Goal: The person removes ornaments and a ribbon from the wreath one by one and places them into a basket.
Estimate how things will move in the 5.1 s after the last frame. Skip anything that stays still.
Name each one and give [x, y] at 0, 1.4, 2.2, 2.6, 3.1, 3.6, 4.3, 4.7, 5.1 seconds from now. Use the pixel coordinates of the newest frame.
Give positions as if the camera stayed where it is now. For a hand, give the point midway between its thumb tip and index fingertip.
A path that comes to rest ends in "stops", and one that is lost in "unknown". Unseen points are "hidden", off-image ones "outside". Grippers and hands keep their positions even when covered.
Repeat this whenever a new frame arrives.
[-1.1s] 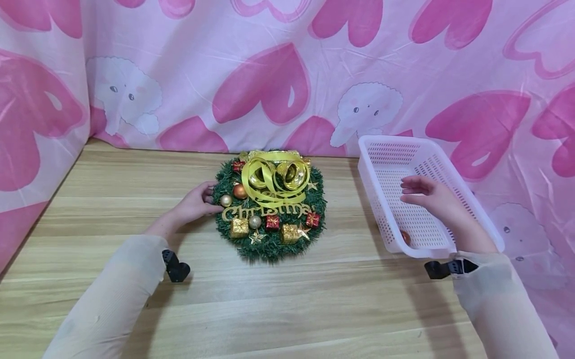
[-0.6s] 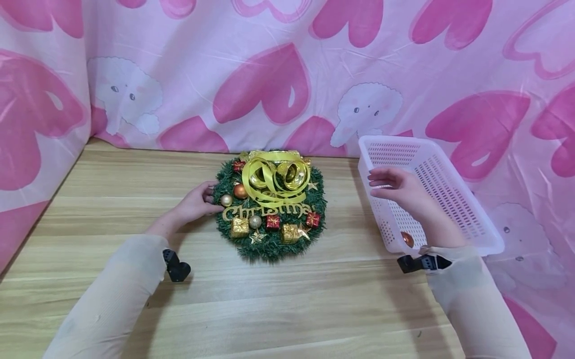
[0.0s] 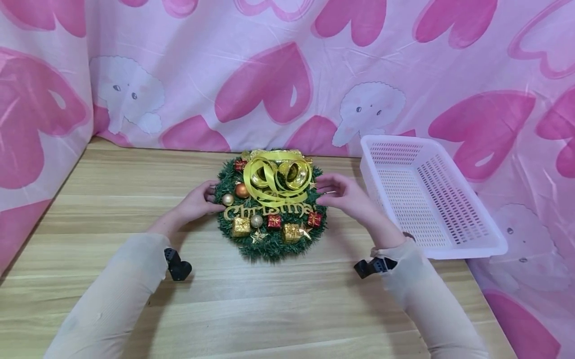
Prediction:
glittery gold ball ornament: [256, 220] [256, 220] [255, 220] [256, 217] [258, 214] [261, 209] [268, 199] [274, 196] [284, 190]
right hand: [317, 191] [256, 217] [253, 222] [254, 219] [256, 216] [259, 210] [267, 201] [272, 197] [283, 191]

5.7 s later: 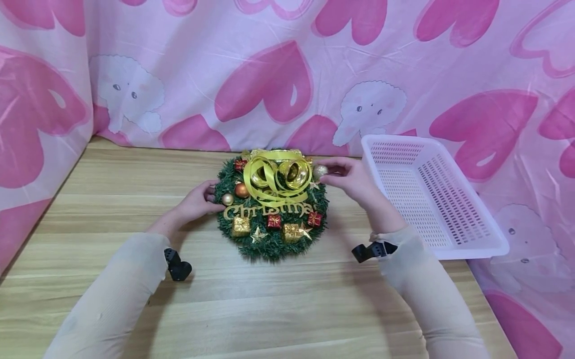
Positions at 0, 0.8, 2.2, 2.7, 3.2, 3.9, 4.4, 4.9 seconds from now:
glittery gold ball ornament: [321, 172] [361, 161] [413, 168] [418, 176] [415, 179] [437, 218] stops
right hand: [321, 171] [360, 159] [414, 166] [419, 174] [419, 176] [410, 166] [368, 154] [322, 145]

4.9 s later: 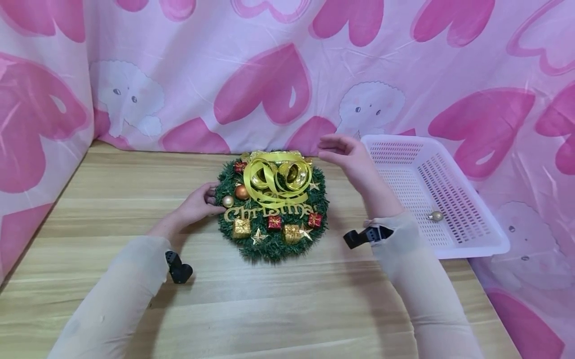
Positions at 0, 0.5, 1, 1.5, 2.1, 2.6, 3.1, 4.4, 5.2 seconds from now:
orange ball ornament: [241, 192] [241, 192] [241, 192] [241, 192] [241, 192] [241, 192] [241, 192] [242, 183] [249, 171]
right hand: [320, 146] [279, 154] [250, 163] [234, 171] [239, 179] [236, 185] [238, 193] [238, 183] [245, 171]

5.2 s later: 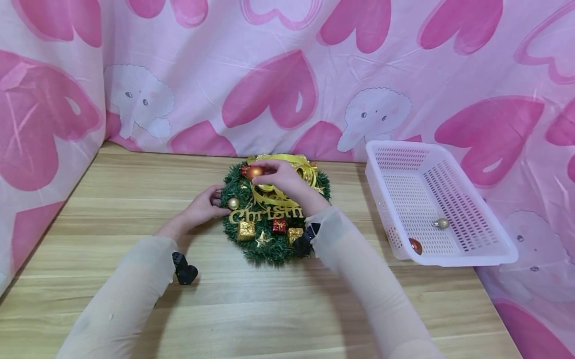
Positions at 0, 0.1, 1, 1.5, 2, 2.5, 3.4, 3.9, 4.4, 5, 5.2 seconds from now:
orange ball ornament: [255, 174] [258, 173] [294, 159] [324, 154] [344, 152] [371, 150] [405, 162] [405, 172] [391, 183] hidden hidden
right hand: [250, 174] [253, 172] [292, 158] [323, 153] [344, 150] [370, 147] [401, 159] [401, 166] [401, 164] [376, 145] [362, 142]

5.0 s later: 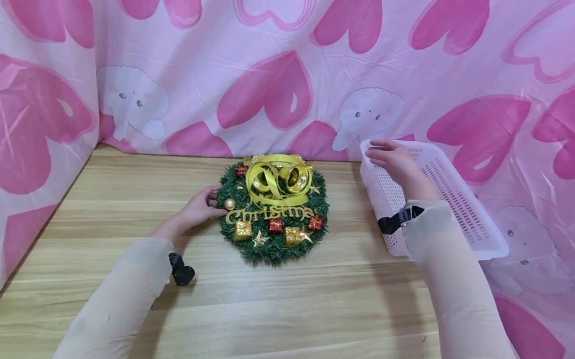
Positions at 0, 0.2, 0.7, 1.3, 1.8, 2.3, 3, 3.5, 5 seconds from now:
smooth gold ball ornament: [229, 204] [229, 204] [229, 204] [229, 204] [229, 204] [229, 204] [229, 204] [229, 204] [239, 188]
right hand: [370, 144] [356, 142] [312, 151] [260, 166] [238, 180] [232, 191] [227, 203] [227, 206] [235, 189]

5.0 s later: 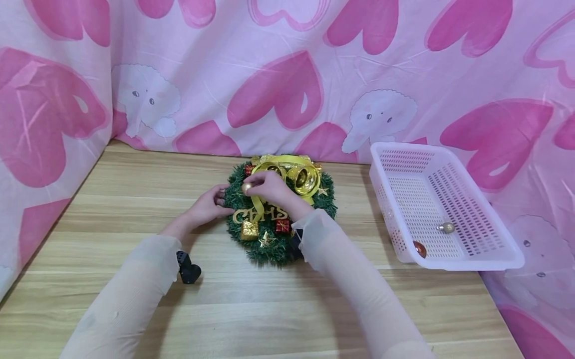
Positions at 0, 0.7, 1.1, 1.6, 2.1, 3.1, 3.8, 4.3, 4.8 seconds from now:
smooth gold ball ornament: [247, 187] [260, 179] [273, 173] [293, 164] [317, 161] [377, 157] [408, 164] [418, 171] [425, 178]
right hand: [243, 188] [255, 178] [269, 171] [290, 162] [316, 159] [375, 152] [406, 160] [419, 167] [424, 174]

